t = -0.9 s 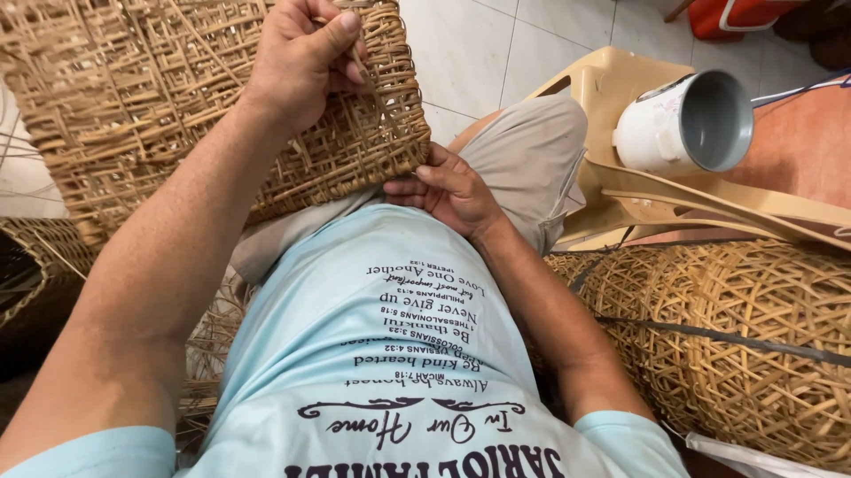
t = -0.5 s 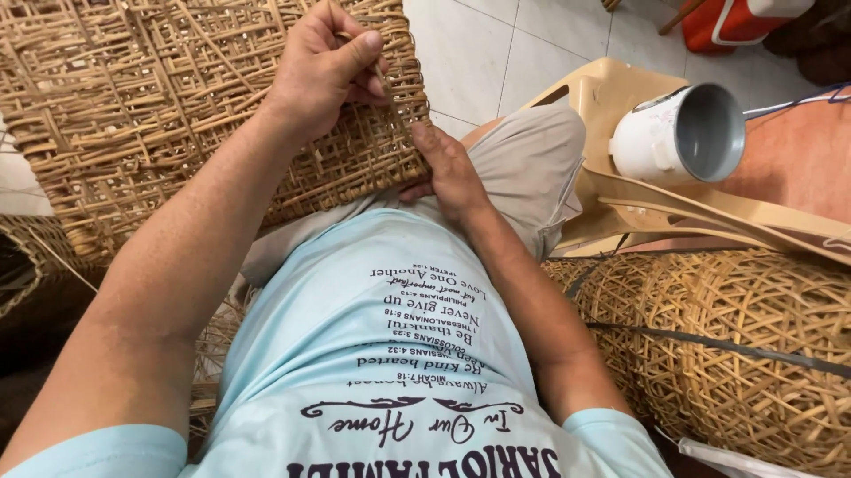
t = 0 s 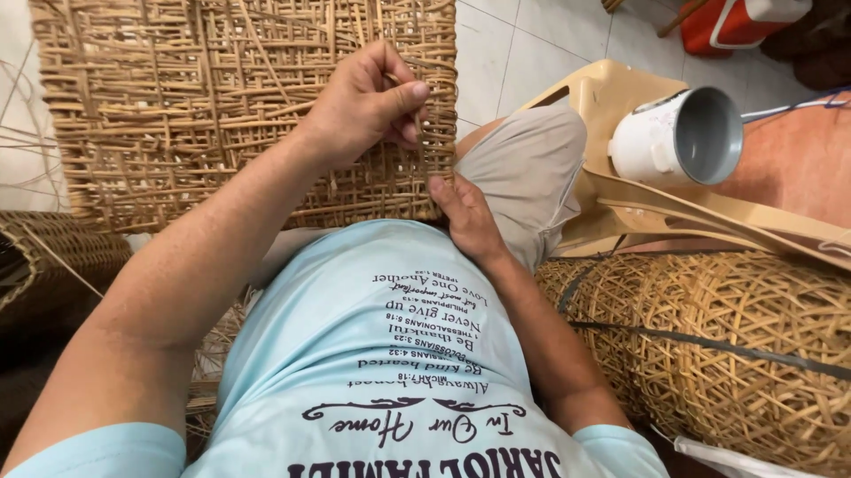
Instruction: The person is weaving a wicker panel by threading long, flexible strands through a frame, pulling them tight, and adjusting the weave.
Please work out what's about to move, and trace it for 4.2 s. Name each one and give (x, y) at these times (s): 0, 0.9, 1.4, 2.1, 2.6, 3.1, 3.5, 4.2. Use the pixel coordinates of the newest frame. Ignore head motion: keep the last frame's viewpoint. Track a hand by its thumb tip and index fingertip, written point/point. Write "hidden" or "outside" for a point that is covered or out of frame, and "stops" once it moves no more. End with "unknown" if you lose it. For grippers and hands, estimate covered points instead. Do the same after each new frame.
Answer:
woven wicker panel: (250, 100) (233, 99) (227, 85) (243, 79) (226, 87) (233, 93) stops
long flexible wicker strand: (396, 84) (313, 83) (309, 86) (349, 128) (376, 156) (461, 52) (525, 50) (604, 89)
left hand: (427, 88)/(409, 86) (436, 83)/(414, 77) (439, 83)/(423, 75) (438, 81)/(456, 20) (406, 160)/(409, 132) (415, 161)/(413, 139) stops
right hand: (433, 179)/(411, 175) (432, 207)/(415, 187) (427, 205)/(412, 188) (416, 131)/(451, 76) (423, 114)/(431, 78) (476, 4)/(485, 24) outside (692, 18)/(698, 5)

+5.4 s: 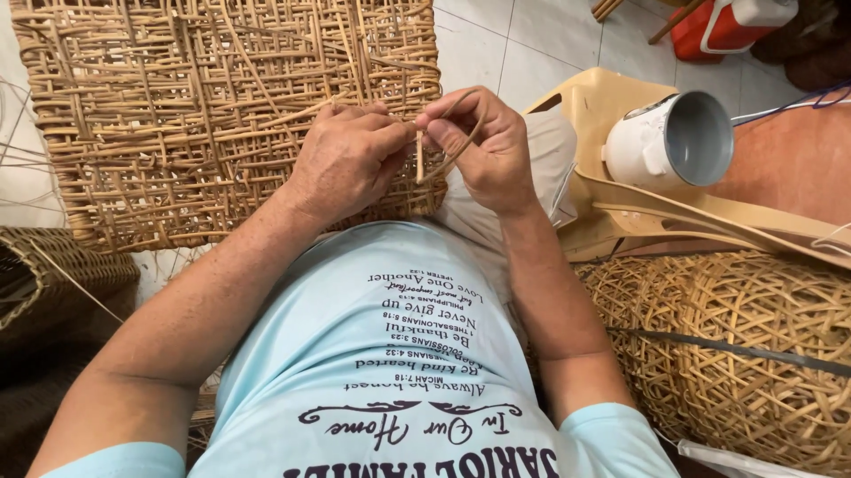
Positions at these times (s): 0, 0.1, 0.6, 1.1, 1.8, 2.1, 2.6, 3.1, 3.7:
long flexible wicker strand: (468, 141) (455, 155) (422, 210) (406, 225) (407, 229) (405, 231) (380, 234) (384, 218) (387, 218)
left hand: (409, 147)/(417, 128) (407, 147)/(408, 141) (404, 142)/(406, 128) (402, 143)/(407, 132) (398, 162)/(401, 148) (390, 159)/(396, 155) (412, 128)/(403, 131) (404, 139)/(404, 131) (417, 142)/(402, 128)
right hand: (429, 121)/(430, 115) (428, 133)/(430, 125) (441, 161)/(438, 153) (437, 176)/(429, 171) (438, 177)/(432, 172) (437, 170)/(431, 167) (420, 181)/(418, 176) (442, 184)/(434, 174) (447, 181)/(431, 169)

